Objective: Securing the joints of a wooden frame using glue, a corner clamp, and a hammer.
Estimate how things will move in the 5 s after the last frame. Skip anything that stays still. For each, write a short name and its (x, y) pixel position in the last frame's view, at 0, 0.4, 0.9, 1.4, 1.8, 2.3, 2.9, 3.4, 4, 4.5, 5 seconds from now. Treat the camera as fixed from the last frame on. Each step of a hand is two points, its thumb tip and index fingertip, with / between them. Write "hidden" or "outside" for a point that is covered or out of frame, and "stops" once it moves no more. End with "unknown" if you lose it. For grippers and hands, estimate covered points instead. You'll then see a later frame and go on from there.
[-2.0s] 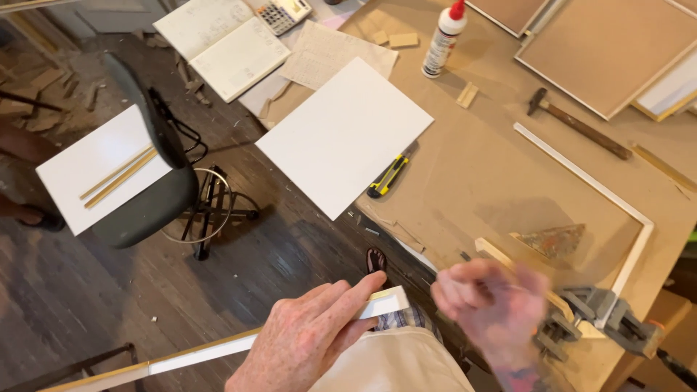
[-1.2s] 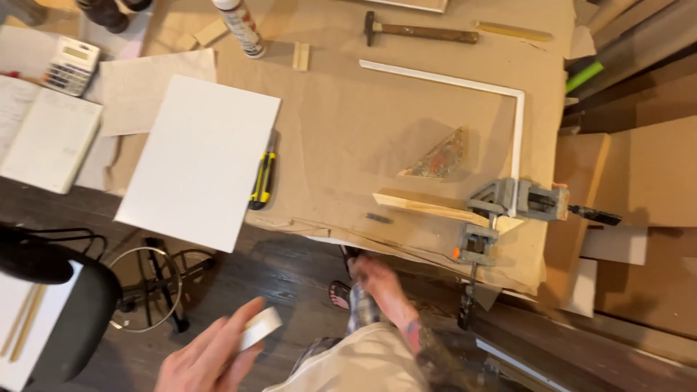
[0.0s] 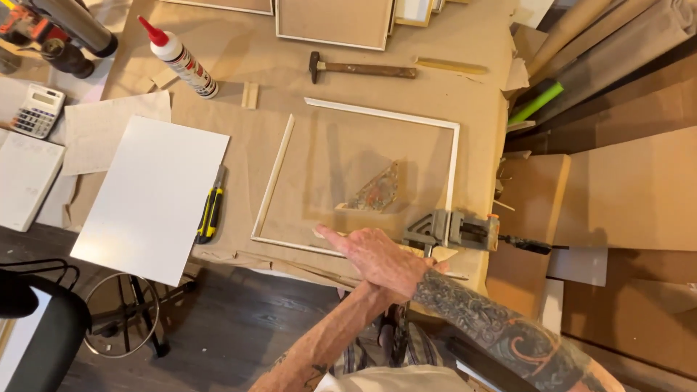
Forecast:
L-shaped white wooden frame half: (278, 244) (288, 228) (281, 210) (273, 208) (287, 214) (283, 221) (289, 218) stops
paint-stained triangular plate: (377, 192) (377, 192) (377, 192) (377, 192) (377, 192) (377, 192) (377, 192) (391, 197) (432, 222) (427, 218) (418, 227)
bare wooden strip: (351, 241) (351, 241) (351, 241) (351, 241) (351, 241) (351, 241) (419, 252) (413, 247) (413, 247) (413, 247) (407, 249)
left hand: (443, 290)/(450, 262) (405, 336)/(411, 315) (294, 234)/(318, 219) (293, 228)/(317, 225) (319, 244)/(340, 220) (321, 254)/(339, 229) (376, 259)/(398, 255) (379, 197)/(387, 180) (423, 215)/(432, 199) (399, 237)/(399, 211) (353, 252)/(374, 239)
right hand: (358, 259)/(322, 231) (357, 244)/(324, 213) (352, 235)/(334, 204) (344, 229)/(336, 205) (387, 278)/(384, 270) (473, 287)/(482, 267) (477, 280)/(484, 259) (447, 186)/(472, 168) (458, 193)/(475, 173) (427, 226)/(424, 179) (424, 236)/(418, 192)

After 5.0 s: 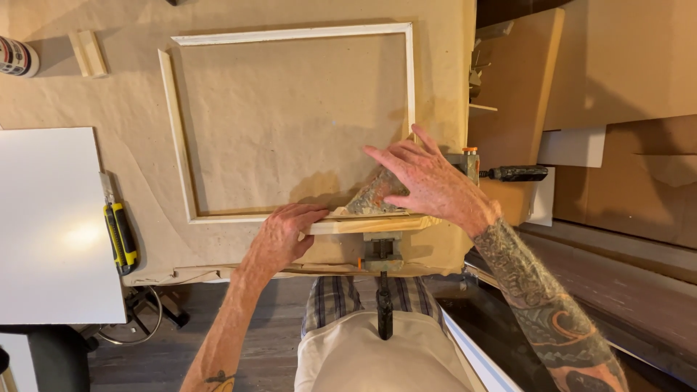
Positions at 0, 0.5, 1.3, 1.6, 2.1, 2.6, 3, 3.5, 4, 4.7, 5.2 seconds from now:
paint-stained triangular plate: (376, 193) (391, 182) (391, 181) (391, 181) (392, 179) (392, 179) (394, 179) (396, 178) (397, 179) (401, 165) (399, 166)
bare wooden strip: (368, 224) (404, 221) stops
black clamp screw handle: (384, 316) (384, 316) (380, 314) (377, 313) (379, 312) (380, 313) (381, 311) (386, 302) (384, 309) (382, 315) (382, 315)
left hand: (308, 236)/(329, 214) (366, 241)/(391, 224) (388, 231)/(391, 226) (387, 232)/(390, 226) (388, 230)/(391, 225) (389, 230)/(392, 224) (390, 229)/(393, 224) (391, 230)/(394, 224) (391, 228)/(395, 222) (400, 235)/(411, 197) (403, 229)/(411, 205)
right hand: (386, 203)/(365, 149) (459, 272)/(463, 255) (372, 325)/(387, 314) (389, 315)/(358, 323) (373, 321)/(382, 311) (374, 319)/(383, 309) (382, 317)/(385, 305) (367, 290)/(382, 307) (361, 282)/(359, 308) (413, 25)/(411, 21) (404, 23)/(400, 13)

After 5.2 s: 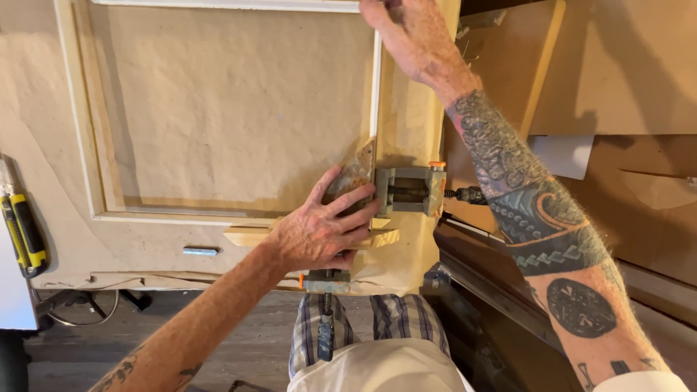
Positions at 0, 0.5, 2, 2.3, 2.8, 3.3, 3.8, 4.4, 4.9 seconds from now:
right hand: (361, 5)/outside (487, 219)/(493, 187) (487, 171)/(504, 227) (484, 204)/(482, 180) (463, 202)/(465, 183) (461, 192)/(471, 188) (458, 191)/(473, 193) (457, 194)/(473, 194) (387, 309)/(349, 319)

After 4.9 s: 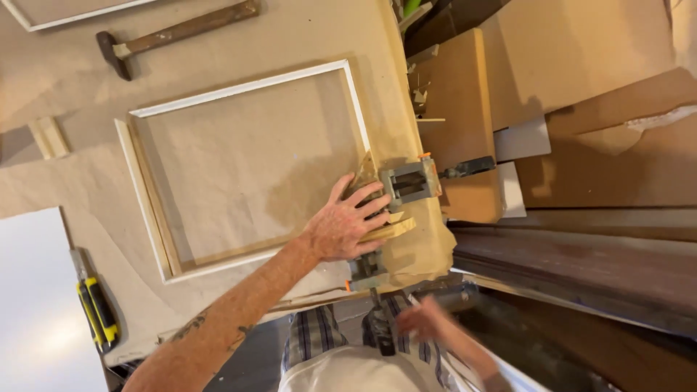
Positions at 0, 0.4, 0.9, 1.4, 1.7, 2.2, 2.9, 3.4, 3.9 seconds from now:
L-shaped white wooden frame half: (193, 273) (193, 273) (193, 273) (193, 273) (193, 273) (179, 273) (183, 266) stops
paint-stained triangular plate: (365, 182) (360, 179) (359, 180) (362, 180) (367, 200) stops
bare wooden strip: (383, 232) (383, 232) (383, 232) (383, 232) (367, 242) (335, 255) (326, 256) stops
black clamp screw handle: (383, 332) (376, 325) (382, 334) (379, 312) hidden hidden hidden hidden hidden
left hand: (385, 246)/(383, 218) (382, 244)/(381, 214) (380, 244)/(383, 215) (381, 245)/(390, 212) (359, 235)/(374, 196) (296, 251)/(302, 247) (301, 251)/(307, 245) (301, 250)/(307, 243) (298, 250)/(303, 247)
right hand: (426, 296)/(396, 321) (381, 307)/(371, 338) (393, 330)/(367, 346) (367, 301)/(412, 268) (351, 266)/(393, 231) (346, 264)/(384, 235) (350, 258)/(375, 238) stops

